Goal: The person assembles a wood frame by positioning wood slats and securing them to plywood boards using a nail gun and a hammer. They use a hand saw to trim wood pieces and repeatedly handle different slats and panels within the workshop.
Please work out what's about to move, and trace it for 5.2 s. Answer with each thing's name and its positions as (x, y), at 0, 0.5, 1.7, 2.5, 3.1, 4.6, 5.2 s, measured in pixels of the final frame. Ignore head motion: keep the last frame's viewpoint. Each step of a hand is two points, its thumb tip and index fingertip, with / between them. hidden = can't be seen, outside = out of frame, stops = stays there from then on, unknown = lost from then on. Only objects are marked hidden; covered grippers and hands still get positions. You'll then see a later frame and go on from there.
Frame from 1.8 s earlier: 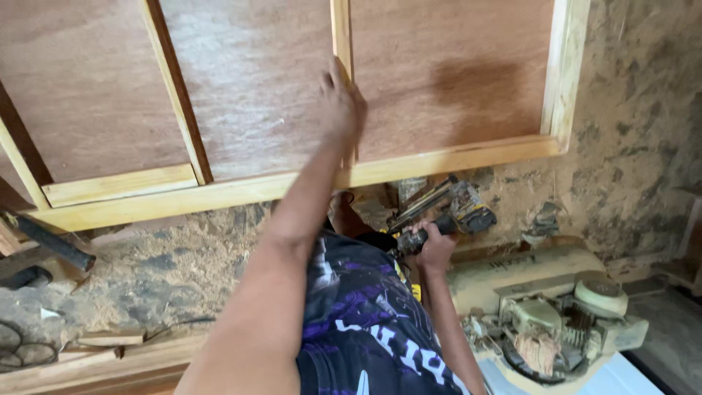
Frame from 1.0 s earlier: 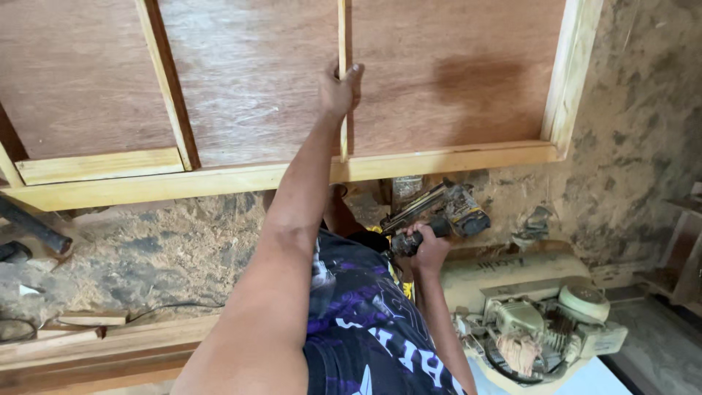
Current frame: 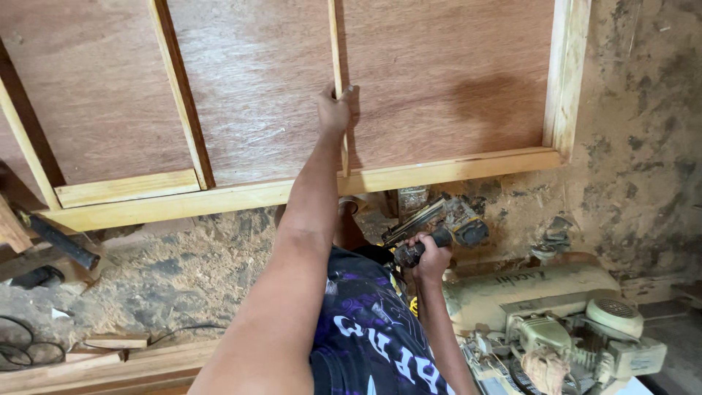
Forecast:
thin wooden slat: (336, 57) (332, 62) (352, 69) (361, 39) (363, 56) (366, 69) (428, 30)
pneumatic nail gun: (439, 229) (456, 172) (458, 84) (463, 121) stops
left hand: (352, 87)/(348, 87) (349, 94)/(350, 96) (368, 82)/(357, 75) (378, 84)/(368, 78) (381, 89)/(371, 83) (380, 92)/(361, 87) (358, 94)/(344, 90)
right hand: (423, 235)/(422, 236) (434, 179)/(436, 176) (438, 106)/(476, 89) (364, 145)/(376, 113) (367, 149)/(378, 121) (368, 154)/(366, 146) (407, 146)/(412, 142)

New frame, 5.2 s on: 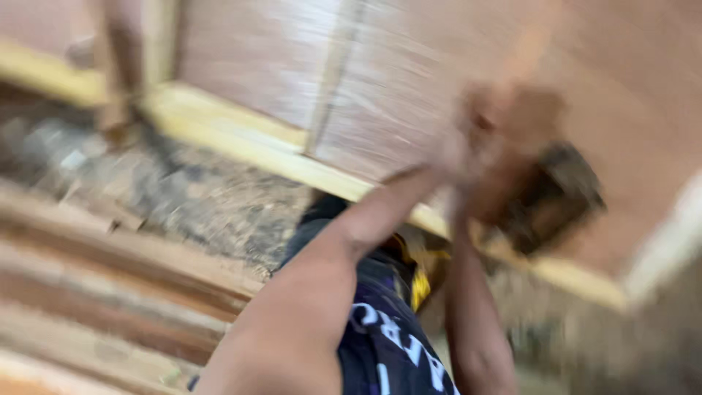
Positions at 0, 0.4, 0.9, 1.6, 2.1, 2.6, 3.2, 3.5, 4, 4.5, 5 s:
thin wooden slat: (524, 66) (465, 50) (457, 53) (459, 63) (479, 55) (479, 55) (511, 44) (537, 45) (643, 41) (606, 67) (607, 53)
pneumatic nail gun: (552, 200) (552, 200) (552, 200) (552, 200) (521, 146) (366, 117) (336, 89) stops
claw hammer with yellow and black handle: (143, 126) (143, 126) (35, 184) outside outside outside (545, 231) (666, 250) (688, 118) (676, 79) (681, 89)
left hand: (421, 100)/(409, 91) (143, 145)/(118, 140) (86, 134)/(105, 145) (13, 176)/(24, 172) (23, 85)/(40, 68) (106, 106)/(119, 102) (313, 176)/(318, 164) (383, 207)/(380, 196) (435, 174)/(432, 166) (442, 166)/(438, 160) (449, 173)/(447, 159)
right hand: (448, 173)/(454, 170) (446, 166)/(456, 168) (407, 165)/(421, 159) (414, 170)/(428, 156) (483, 150)/(496, 150) (349, 162)/(374, 142) (426, 142)/(460, 124) (490, 126)/(524, 102) (589, 106)/(618, 89) (573, 112)/(590, 98) (581, 102)/(597, 97)

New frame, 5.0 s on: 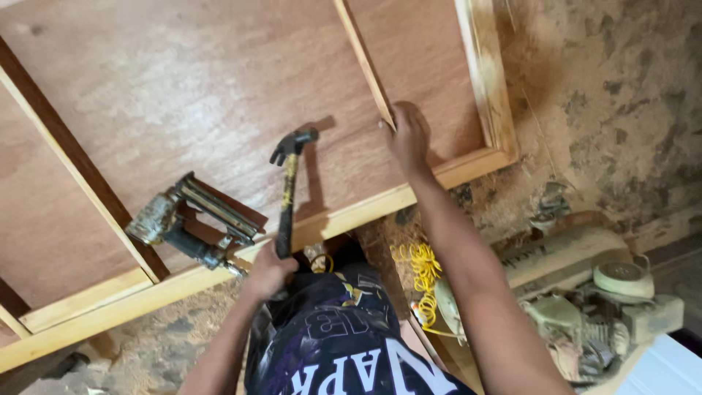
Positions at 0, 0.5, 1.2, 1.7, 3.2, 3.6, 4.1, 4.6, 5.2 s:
thin wooden slat: (370, 75) (378, 80) (379, 75) (378, 68) (346, 7) (347, 20) (350, 30) (333, 83) (334, 78)
claw hammer with yellow and black handle: (287, 203) (482, 185) (468, 178) (469, 168) outside outside (311, 56) (435, 211) (432, 209)
left hand: (295, 262)/(293, 247) (412, 175)/(403, 172) (401, 125)/(393, 129) (405, 126)/(391, 126) (404, 134)/(391, 118) (401, 130)/(391, 115) (382, 134)/(376, 121) (386, 156)/(363, 152) (375, 152)/(359, 146)
right hand: (385, 121)/(396, 109) (459, 202)/(477, 191) (468, 193)/(478, 173) (473, 190)/(476, 177) (316, 4)/(328, 3) outside (323, 79)/(327, 77) (435, 220)/(434, 207) (431, 213)/(424, 202)

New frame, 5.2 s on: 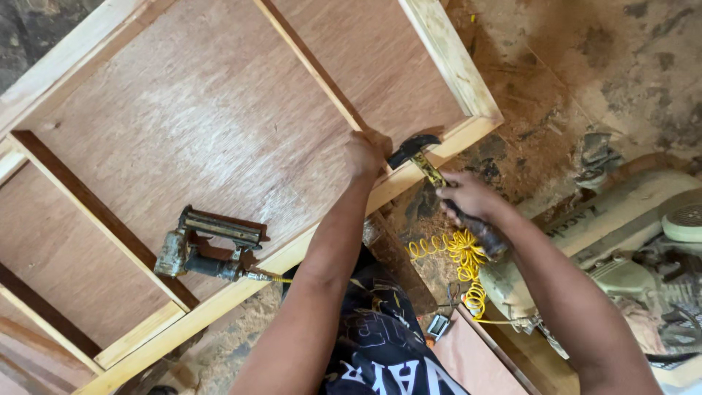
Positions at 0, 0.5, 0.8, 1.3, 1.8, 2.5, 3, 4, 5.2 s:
thin wooden slat: (318, 75) (327, 76) (321, 70) (309, 56) (301, 14) outside (271, 5) (363, 103) (378, 112)
claw hammer with yellow and black handle: (442, 187) (448, 170) (443, 165) (433, 164) (271, 36) outside (224, 18) (444, 209) (452, 208)
left hand: (378, 140)/(362, 138) (382, 136)/(364, 137) (376, 131)/(367, 136) (380, 140)/(374, 138) (397, 133)/(386, 119) (379, 111)/(362, 90) (370, 104)/(362, 89) (405, 145)/(363, 107) (411, 143)/(375, 108)
right hand: (441, 190)/(434, 181) (441, 185)/(434, 171) (441, 185)/(434, 168) (436, 175)/(431, 160) (301, 60)/(312, 62) outside/(270, 1) (252, 41)/(266, 42) (456, 225)/(456, 243) (458, 214)/(458, 234)

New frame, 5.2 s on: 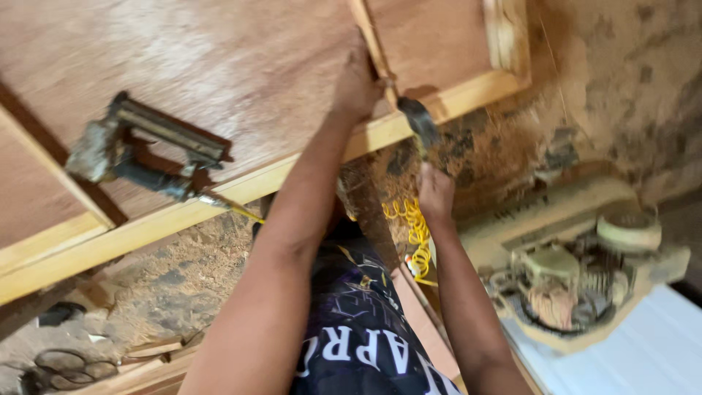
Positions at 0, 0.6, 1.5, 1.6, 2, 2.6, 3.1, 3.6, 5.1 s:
thin wooden slat: (364, 24) (219, 3) (219, 3) (219, 3) (219, 3) (219, 3) (219, 3) (219, 3) outside
pneumatic nail gun: (148, 148) (148, 148) (175, 223) (241, 236) (451, 247) (502, 139) (460, 23) outside outside
claw hammer with yellow and black handle: (426, 154) (253, 156) (148, 162) (148, 162) (148, 162) (148, 162) (130, 138) (277, 219) (303, 149)
left hand: (390, 81)/(357, 30) (92, 165)/(70, 165) (202, 277)/(190, 263) (261, 298)/(247, 272) (437, 300)/(438, 279) (317, 201)/(302, 186) (195, 165)/(166, 169) (352, 229)/(346, 229) (259, 71)/(250, 73)
right hand: (426, 165)/(422, 187) (290, 168)/(295, 150) (262, 301)/(269, 275) (288, 312)/(294, 281) (418, 289)/(428, 267) (486, 194)/(502, 166) (469, 93)/(483, 57) (403, 14)/outside (319, 144)/(318, 143)

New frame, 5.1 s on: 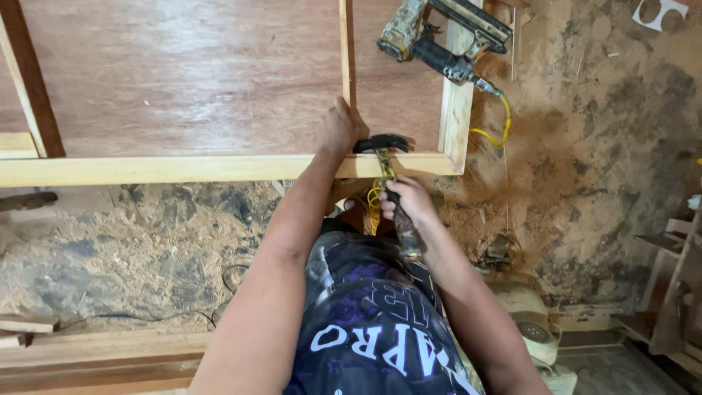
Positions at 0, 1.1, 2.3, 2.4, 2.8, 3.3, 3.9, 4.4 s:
thin wooden slat: (347, 49) (365, 21) (387, 5) (391, 4) outside outside outside outside
claw hammer with yellow and black handle: (393, 189) (433, 182) (462, 84) (461, 32) outside outside outside outside
left hand: (354, 110)/(344, 108) (354, 140)/(345, 140) (364, 136)/(353, 139) (367, 136)/(357, 138) (373, 133)/(363, 135) (371, 130)/(362, 133) stops
right hand: (388, 185)/(385, 183) (430, 201)/(432, 173) (442, 107)/(431, 97) (437, 52)/(427, 40) outside outside outside outside

